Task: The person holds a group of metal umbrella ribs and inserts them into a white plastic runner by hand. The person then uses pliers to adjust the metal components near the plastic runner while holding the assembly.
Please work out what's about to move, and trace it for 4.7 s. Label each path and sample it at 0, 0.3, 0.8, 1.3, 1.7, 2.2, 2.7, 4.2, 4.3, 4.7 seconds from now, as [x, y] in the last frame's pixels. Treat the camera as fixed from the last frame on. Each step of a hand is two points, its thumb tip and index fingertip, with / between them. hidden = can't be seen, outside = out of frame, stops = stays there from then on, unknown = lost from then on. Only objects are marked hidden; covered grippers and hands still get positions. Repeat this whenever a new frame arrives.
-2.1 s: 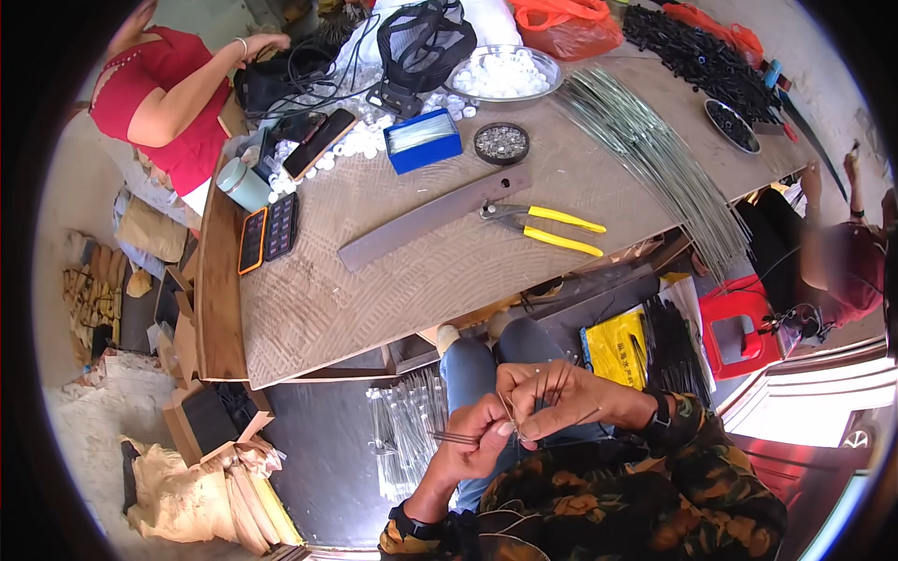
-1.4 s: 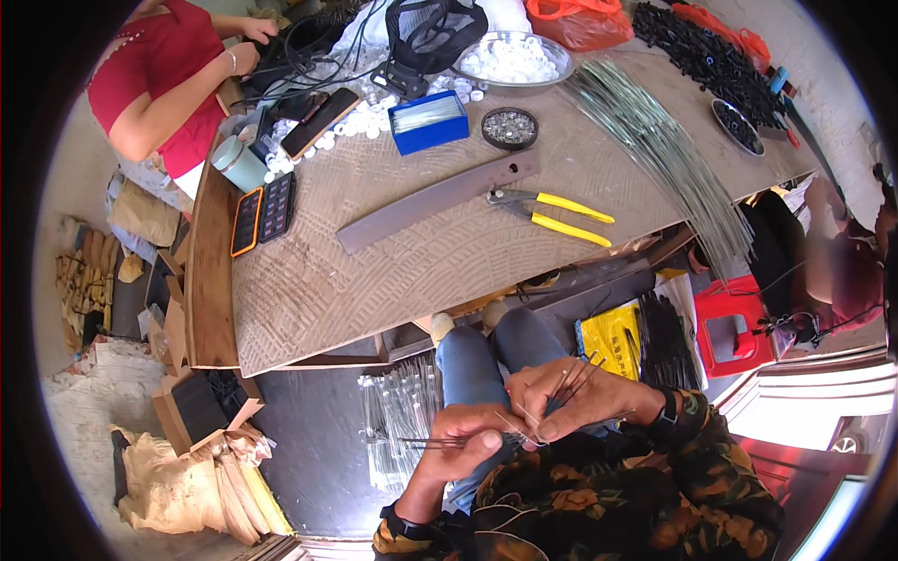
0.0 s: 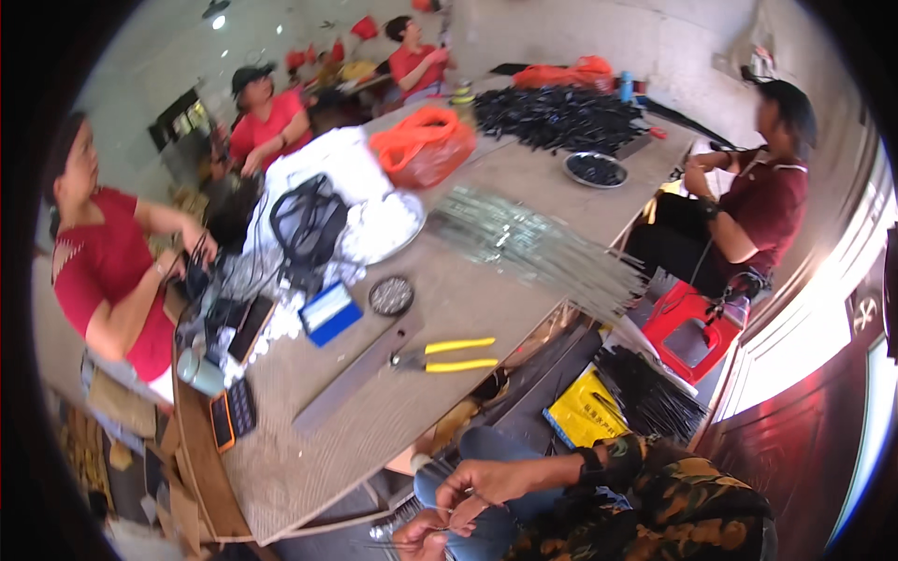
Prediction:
bunch of metal umbrella ribs: [452, 527] [467, 504] [437, 532] [437, 516] [425, 502] [421, 508] [425, 497] [453, 515] [461, 517] [476, 503]
clear plastic runner: hidden hidden hidden hidden hidden hidden hidden [381, 433] [393, 445] [454, 494]
left hand: [438, 535]/[450, 524] [444, 526]/[448, 529] [435, 545]/[427, 537] [420, 523]/[419, 510] [419, 511]/[418, 501] [412, 517]/[414, 510] [410, 512]/[413, 503] [459, 522]/[458, 510] [467, 526]/[466, 513] [478, 504]/[468, 490]
right hand: [453, 528]/[457, 528] [455, 525]/[460, 526] [448, 551]/[454, 539] [440, 513]/[421, 499] [380, 310]/[386, 308] [316, 314]/[304, 306] [310, 299]/[304, 295] [395, 445]/[371, 425] [406, 455]/[381, 434] [472, 473]/[443, 477]

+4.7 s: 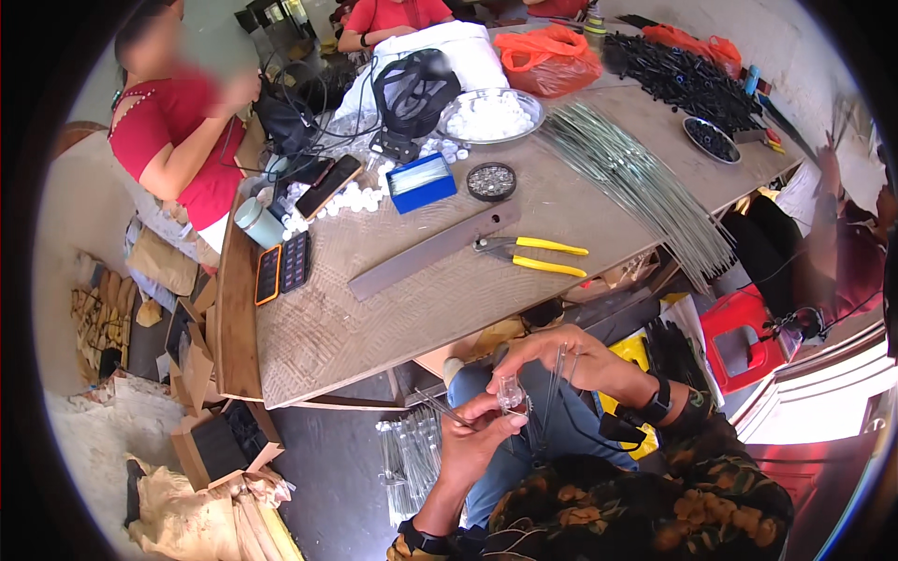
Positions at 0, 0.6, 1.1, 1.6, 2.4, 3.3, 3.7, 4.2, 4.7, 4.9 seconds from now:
bunch of metal umbrella ribs: [525, 414] [524, 402] [525, 399] [520, 401] [511, 416] [508, 424] [504, 424] [499, 427] stops
clear plastic runner: [511, 394] [520, 373] [521, 367] [516, 372] [517, 391] [508, 404] stops
left hand: [521, 417]/[517, 399] [527, 410]/[522, 392] [532, 407]/[528, 385] [519, 411]/[517, 391] [467, 456]/[516, 416] [508, 433]/[502, 414] [508, 430]/[505, 399] stops
right hand: [540, 375]/[504, 372] [521, 387]/[510, 343] [523, 376]/[511, 339] [521, 379]/[508, 343] [524, 399]/[504, 364] [516, 404]/[497, 377] [514, 411]/[501, 383] [512, 410]/[500, 389] [507, 405]/[498, 381] [507, 406]/[496, 382]

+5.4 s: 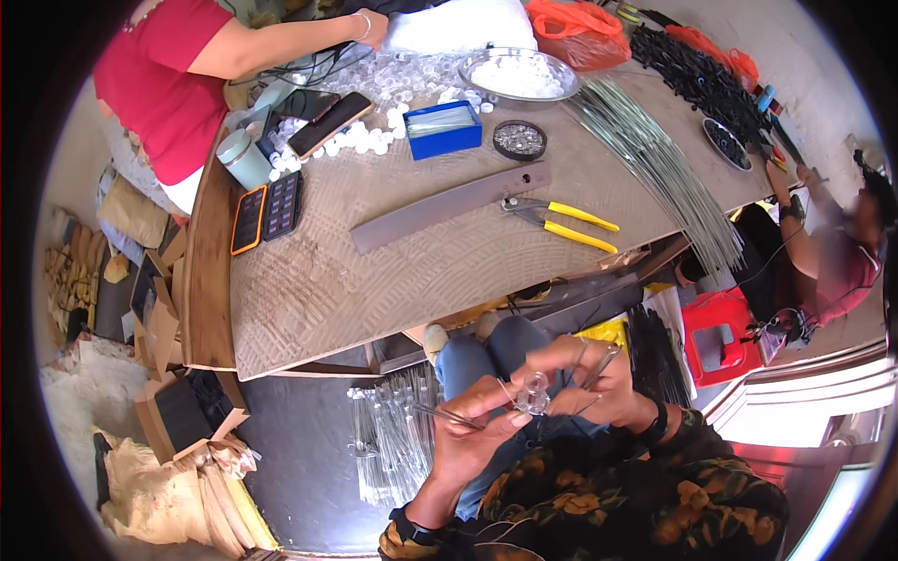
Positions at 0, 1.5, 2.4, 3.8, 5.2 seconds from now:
bunch of metal umbrella ribs: [526, 410] [501, 420] [475, 418] [617, 403] [621, 415]
clear plastic runner: [533, 394] [498, 400] [469, 403] [621, 393] [627, 404]
left hand: [527, 417]/[522, 382] [493, 422]/[484, 384] [474, 420]/[471, 395] [594, 422]/[602, 407] [602, 424]/[593, 414]
right hand: [537, 412]/[530, 349] [518, 424]/[505, 352] [495, 434]/[508, 406] [630, 416]/[616, 385] [627, 426]/[614, 391]

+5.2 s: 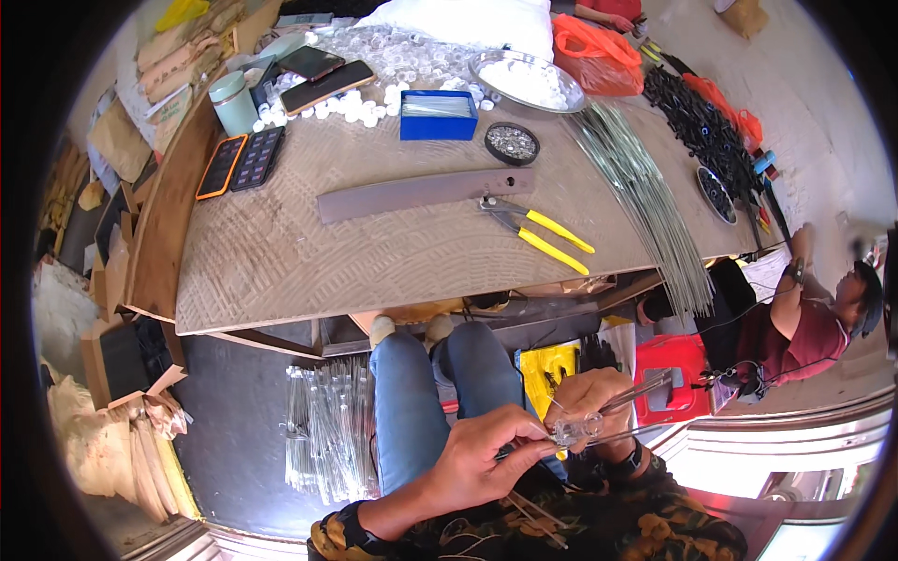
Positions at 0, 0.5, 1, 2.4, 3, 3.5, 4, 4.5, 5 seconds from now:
bunch of metal umbrella ribs: [568, 440] [572, 427] [485, 384] [438, 354] hidden hidden [443, 343] [415, 372] [413, 411]
clear plastic runner: [577, 431] [576, 421] [492, 338] [434, 353] hidden hidden [433, 350] [416, 375] [412, 398]
left hand: [547, 447]/[539, 435] [543, 434]/[526, 433] [447, 408]/[434, 373] [440, 395]/[440, 365] [471, 387]/[464, 367] [431, 391]/[427, 378] [423, 385]/[429, 365] [396, 384]/[400, 361] [401, 406]/[405, 385]
right hand: [573, 453]/[565, 414] [572, 448]/[564, 417] [475, 363]/[492, 342] [440, 391]/[459, 362] [536, 378]/[555, 351] [521, 395]/[537, 361] [444, 380]/[461, 359] [468, 415]/[449, 370] [466, 414]/[454, 414]

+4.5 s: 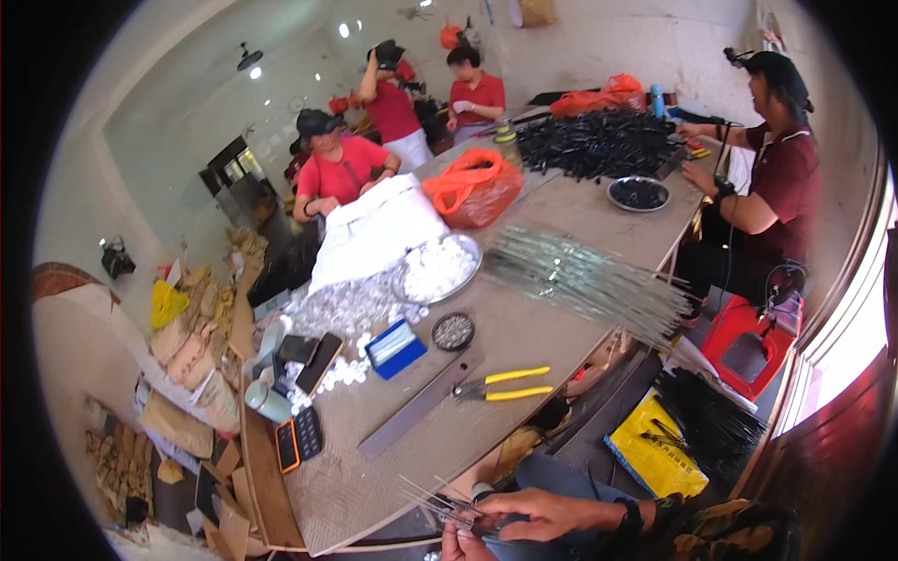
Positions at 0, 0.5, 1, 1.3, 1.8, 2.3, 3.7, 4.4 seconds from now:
bunch of metal umbrella ribs: [463, 519] [477, 542] [492, 554] [482, 554] [481, 555] [479, 554] outside [488, 553]
clear plastic runner: [464, 520] [472, 534] [486, 544] [477, 546] [473, 550] [480, 549] [470, 558] [483, 547]
left hand: [462, 531]/[461, 516] [471, 542]/[469, 528] [486, 551]/[481, 537] [484, 555]/[476, 536] outside/[471, 542] [485, 557]/[478, 543] outside/[473, 552] [487, 552]/[478, 541]
right hand: [497, 530]/[474, 510] [508, 529]/[502, 532] [508, 554]/[513, 547] [502, 554]/[508, 539] outside/[506, 547] [503, 558]/[507, 546] [503, 556]/[499, 554] [503, 551]/[509, 542]

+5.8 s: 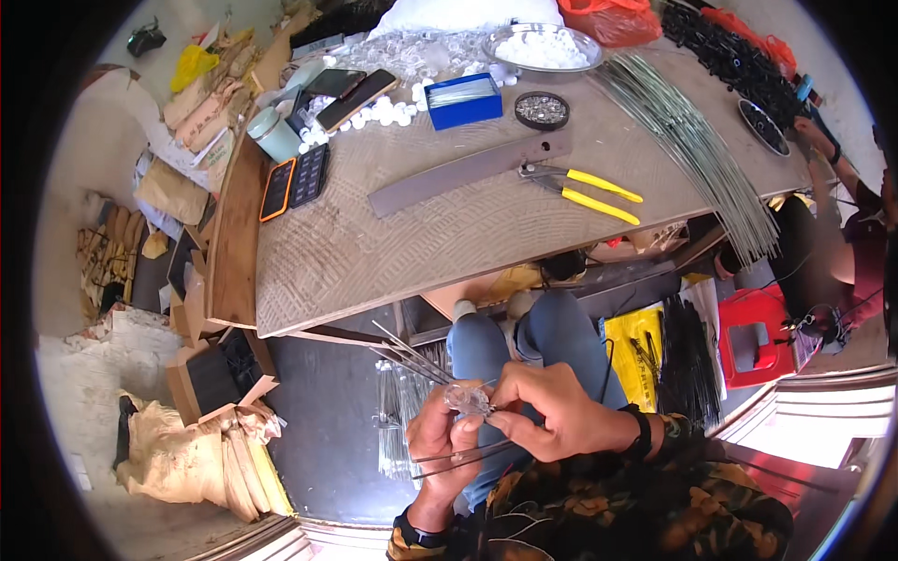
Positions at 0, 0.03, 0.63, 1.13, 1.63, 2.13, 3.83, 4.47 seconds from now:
bunch of metal umbrella ribs: [474, 411] [474, 413] [476, 419] [481, 431] [469, 430] [467, 421] [483, 428] [473, 427]
clear plastic runner: [467, 400] [468, 402] [463, 410] [469, 423] [451, 417] [447, 412] [473, 428] [475, 417]
left hand: [477, 412]/[474, 392] [478, 413]/[474, 393] [481, 437]/[468, 395] [485, 444]/[471, 407] [473, 438]/[446, 403] [467, 429]/[455, 399] [507, 445]/[484, 403] [485, 426]/[492, 398]
right hand: [494, 424]/[505, 410] [494, 426]/[506, 411] [494, 434]/[509, 409] [500, 445]/[512, 417] [492, 437]/[499, 413] [493, 431]/[499, 406] [508, 442]/[511, 419] [511, 427]/[513, 409]

